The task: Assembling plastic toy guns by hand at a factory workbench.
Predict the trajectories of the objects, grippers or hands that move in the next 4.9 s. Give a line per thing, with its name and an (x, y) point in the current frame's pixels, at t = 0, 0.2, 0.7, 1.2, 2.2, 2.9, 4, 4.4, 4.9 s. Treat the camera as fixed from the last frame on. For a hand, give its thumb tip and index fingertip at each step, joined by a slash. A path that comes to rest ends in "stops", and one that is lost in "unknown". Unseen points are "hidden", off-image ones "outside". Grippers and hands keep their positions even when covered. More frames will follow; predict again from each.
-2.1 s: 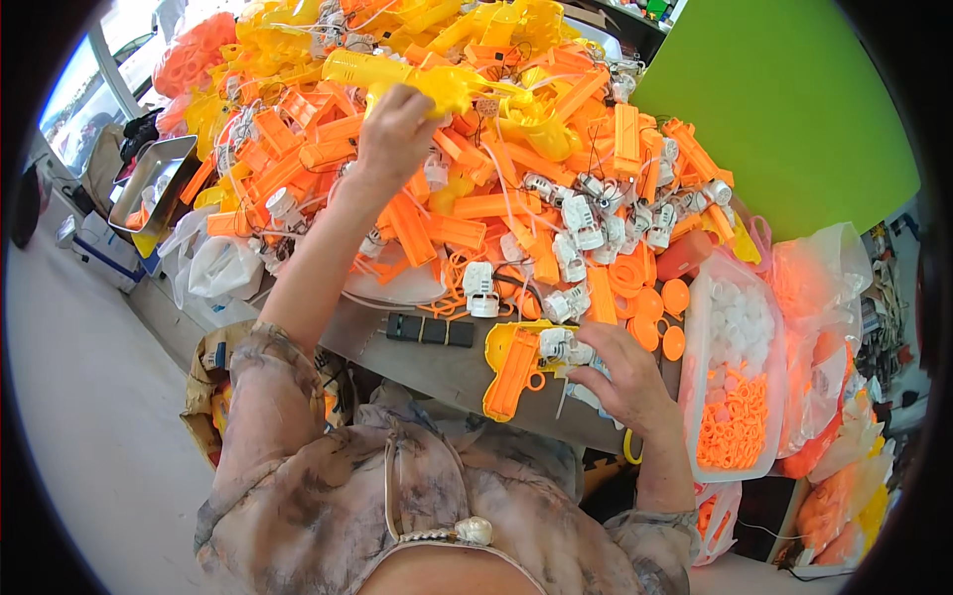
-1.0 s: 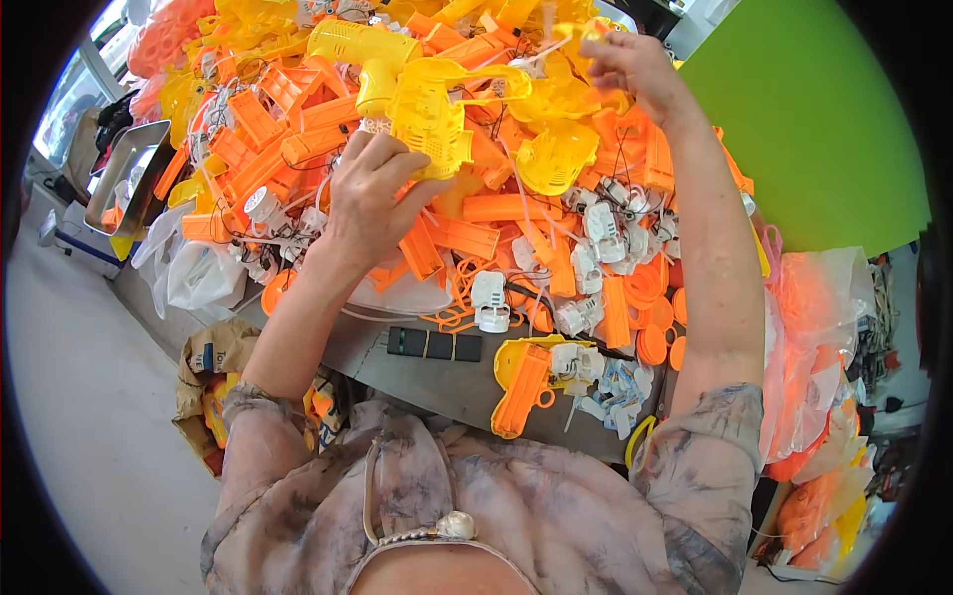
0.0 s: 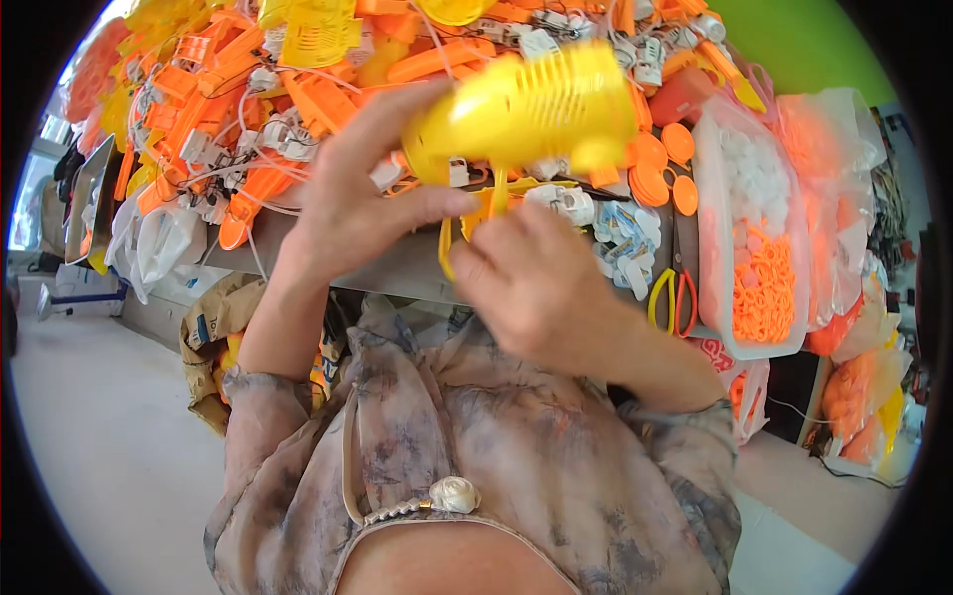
yellow toy gun body with orange grip insert and white motor: (521, 201) (521, 201) (521, 226) (520, 223) (516, 231) (535, 253) (535, 281) (508, 218) (389, 230)
yellow gun shell half with open grip frame: (521, 116) (526, 198) (529, 211) (529, 210) (524, 219) (546, 270) (536, 259) (502, 207) (370, 233)
left hand: (463, 194)/(443, 88) (490, 235)/(488, 156) (505, 244)/(495, 185) (508, 242)/(497, 183) (506, 251)/(496, 192) (523, 316)/(534, 227) (516, 308)/(527, 205) (494, 244)/(501, 159) (381, 268)/(403, 149)
right hand: (485, 281)/(470, 247) (472, 333)/(463, 300) (613, 277)/(617, 263) (600, 266)/(603, 256) (562, 236)/(572, 213) (591, 294)/(637, 220) (536, 324)/(600, 217) (507, 236)/(550, 139) (522, 308)/(539, 187)

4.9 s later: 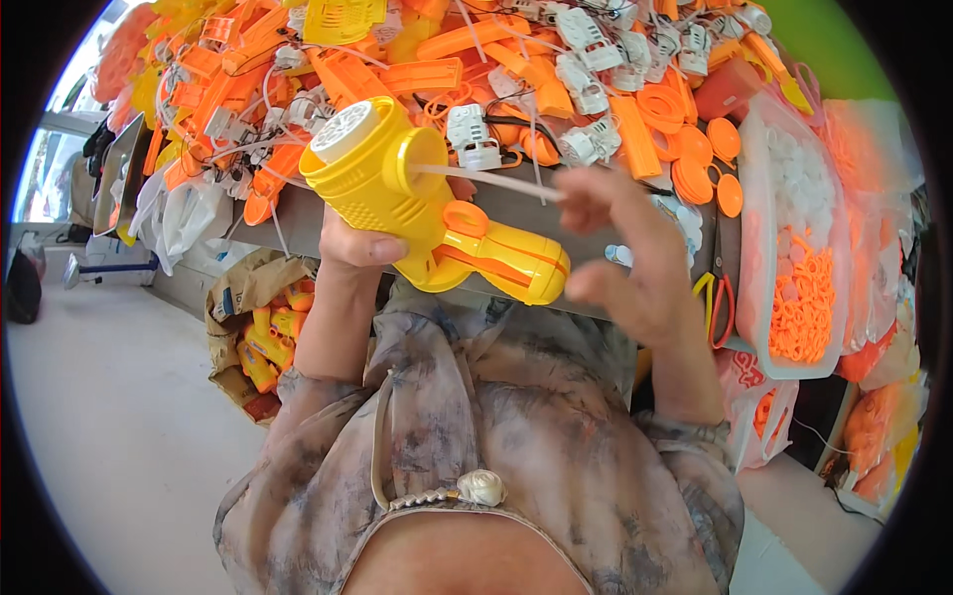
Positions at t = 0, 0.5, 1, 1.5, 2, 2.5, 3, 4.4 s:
yellow toy gun body with orange grip insert and white motor: (405, 208) (391, 207) (354, 209) (349, 222) (419, 163) (477, 217) (453, 185) (440, 283)
yellow gun shell half with open grip frame: (384, 211) (366, 223) (336, 226) (333, 239) (405, 168) (467, 245) (440, 191) (431, 283)
left hand: (392, 248)/(424, 125) (343, 285)/(398, 125) (319, 284)/(366, 132) (333, 306)/(349, 146) (372, 157)/(412, 89) (536, 242)/(476, 136) (433, 217)/(481, 126) (421, 260)/(446, 212)
right hand: (542, 301)/(568, 167) (487, 354)/(518, 245) (454, 376)/(484, 252) (457, 386)/(495, 249) (553, 162)/(517, 135) (562, 158)/(506, 140) (653, 153)/(629, 134) (518, 182)/(515, 167)

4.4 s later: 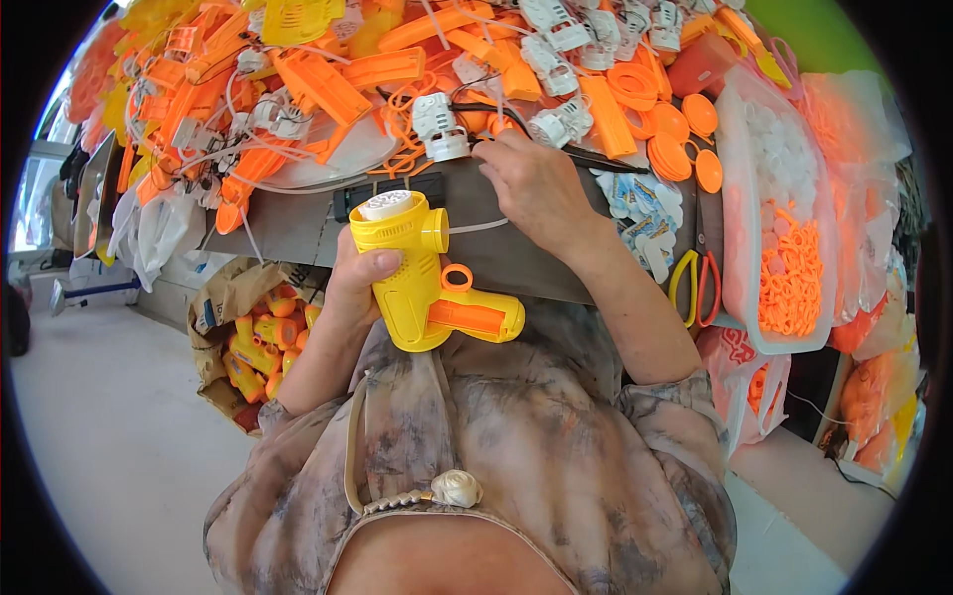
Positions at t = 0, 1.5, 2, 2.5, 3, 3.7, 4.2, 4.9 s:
yellow toy gun body with orange grip insert and white motor: (414, 278) (417, 259) (394, 226) (420, 236) (431, 245) (446, 227) (434, 222) (459, 225)
yellow gun shell half with open grip frame: (405, 280) (410, 260) (386, 229) (412, 237) (423, 246) (434, 230) (423, 224) (449, 227)
small orange grip end cap: hidden (531, 153) (537, 241) (551, 267) (556, 297) (559, 270) (559, 261) (578, 281)
left hand: (392, 256)/(417, 206) (389, 229)/(417, 182) (335, 188)/(378, 147) (371, 192)/(419, 158) (390, 203)/(441, 168) (389, 202)/(434, 160) (388, 191)/(430, 149) (423, 189)/(461, 147)
right hand: (489, 171)/(486, 156) (538, 171)/(545, 162) (547, 246)/(535, 219) (563, 263)/(540, 237) (573, 290)/(544, 275) (568, 277)/(554, 244) (693, 154)/(690, 148) (707, 138)/(716, 125)

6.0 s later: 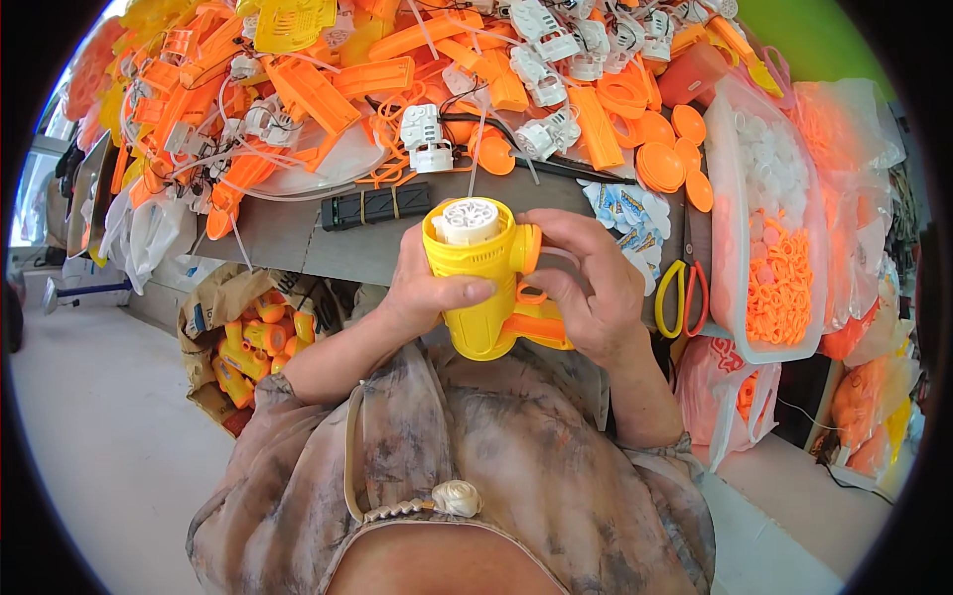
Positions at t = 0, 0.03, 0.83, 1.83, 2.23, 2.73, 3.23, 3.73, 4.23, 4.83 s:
yellow toy gun body with orange grip insert and white motor: (482, 283) (482, 284) (466, 350) (480, 275) (497, 272) (507, 297) (486, 305) (496, 334) (494, 349) (497, 362)
yellow gun shell half with open grip frame: (476, 295) (476, 296) (455, 390) (470, 284) (488, 280) (501, 300) (482, 308) (490, 337) (489, 354) (492, 366)
small orange collar ring: (529, 248) (530, 253) (521, 373) (534, 252) (557, 255) (572, 285) (551, 299) (553, 325) (547, 347) (577, 329)
large orange muzzle ring: (622, 94) (622, 94) (622, 94) (629, 104) (665, 92) (521, 220) (514, 242) (517, 278) (516, 299) (524, 316)
left hand: (482, 280)/(495, 220) (481, 286)/(493, 222) (460, 423)/(496, 314) (495, 288)/(506, 214) (518, 295)/(529, 221) (521, 312)/(555, 204) (512, 321)/(542, 252) (515, 334)/(537, 276) (517, 354)/(530, 262) (515, 371)/(534, 289)
right hand: (537, 272)/(537, 227) (537, 276)/(538, 232) (509, 393)/(532, 374) (631, 104)/(641, 107) (697, 92)/(700, 80) (545, 208)/(501, 167) (541, 274)/(486, 213) (526, 284)/(492, 239) (531, 323)/(504, 269) (522, 354)/(541, 313)

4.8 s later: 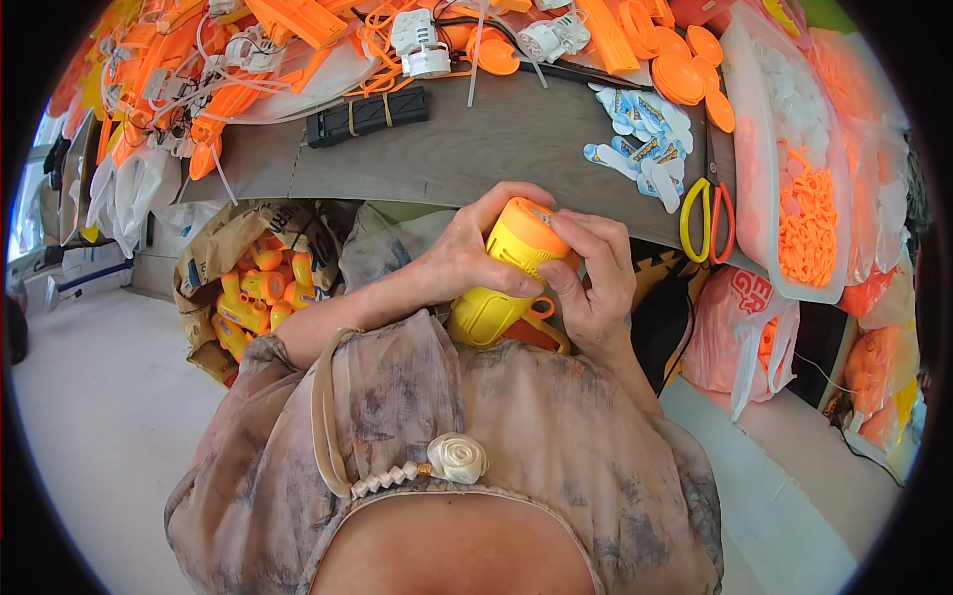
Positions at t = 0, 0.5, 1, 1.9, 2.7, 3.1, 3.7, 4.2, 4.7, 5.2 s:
yellow toy gun body with orange grip insert and white motor: (506, 283) (563, 177) (522, 201) (502, 159) (517, 182) (523, 191) (528, 183) (502, 191) (472, 273) (449, 317)
yellow gun shell half with open grip frame: (500, 287) (567, 185) (523, 204) (502, 159) (519, 180) (525, 188) (531, 180) (504, 187) (476, 284) (447, 333)
small orange collar ring: (600, 236) (633, 213) (575, 261) (543, 207) (559, 223) (566, 229) (571, 225) (548, 236) (532, 229) (514, 222)
large orange muzzle ring: (536, 226) (657, 134) (637, 185) (594, 143) (601, 161) (603, 167) (610, 168) (592, 163) (552, 292) (446, 380)
orange dome cap: hidden hidden hidden hidden (199, 164) (197, 164) (164, 176) (389, 185) (390, 259) (366, 306)
left hand: (528, 292)/(546, 202) (530, 256)/(551, 108) (475, 199)/(472, 145) (467, 159)/(454, 90) (169, 159)/(162, 155) (214, 160)/(206, 155) (151, 204)/(153, 190) (366, 130)/(393, 126) (402, 148)/(486, 184) (390, 188)/(500, 196)
right hand: (535, 271)/(555, 223) (661, 149)/(627, 94) (645, 210)/(612, 162) (614, 163)/(600, 121) unknown

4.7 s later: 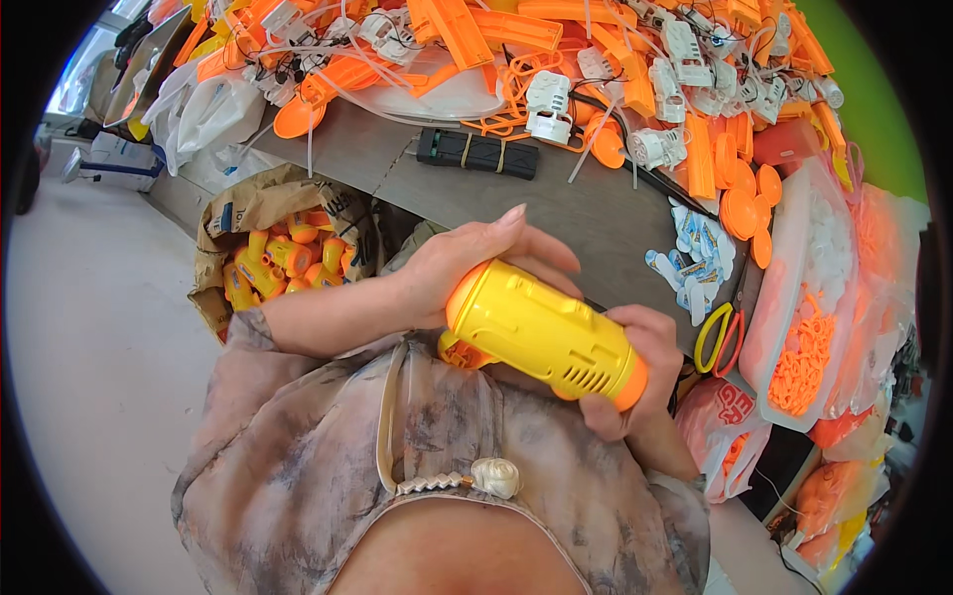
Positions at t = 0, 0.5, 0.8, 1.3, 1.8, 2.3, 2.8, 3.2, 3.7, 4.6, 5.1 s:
yellow toy gun body with orange grip insert and white motor: (542, 335) (531, 372) (550, 240) (558, 272) (561, 272) (566, 277) (568, 273) (585, 244) (590, 233) (608, 234) (608, 234)
yellow gun shell half with open grip frame: (542, 345) (526, 384) (553, 239) (561, 271) (563, 274) (570, 276) (573, 271) (592, 238) (594, 227) (613, 229) (613, 229)
small orange collar ring: (595, 311) (587, 302) (582, 297) (593, 317) (599, 315) (599, 316) (602, 311) (625, 296) (617, 277) (637, 276) (637, 276)
large orange muzzle ring: (634, 382) (622, 436) (654, 264) (641, 277) (641, 270) (640, 273) (643, 263) (670, 261) (663, 250) (677, 248) (677, 248)
orange dome cap: (466, 295) (450, 335) (467, 207) (483, 257) hidden hidden hidden (521, 213) (523, 203) (544, 211) (544, 211)
small orange sight piece: hidden hidden hidden (449, 70) (571, 225) (569, 239) (597, 217) (617, 201) (608, 192) (623, 196) (623, 196)
left hand: (522, 206)/(570, 260) (552, 265)/(592, 283) (508, 97)/(511, 144) (456, 79)/(452, 67) (562, 230)/(565, 212) (555, 287)/(574, 224) (552, 305)/(583, 219) (569, 271)/(565, 188) (565, 252)/(561, 181) (568, 149)/(563, 142) (581, 128)/(580, 120)
right hand: (584, 394)/(636, 321) (582, 444)/(613, 384) (623, 270)/(639, 216) (613, 273)/(625, 236) (606, 267)/(622, 225) (617, 263)/(624, 235) (627, 252)/(626, 230) (678, 238)/(664, 220) outside outside (659, 327)/(720, 259)

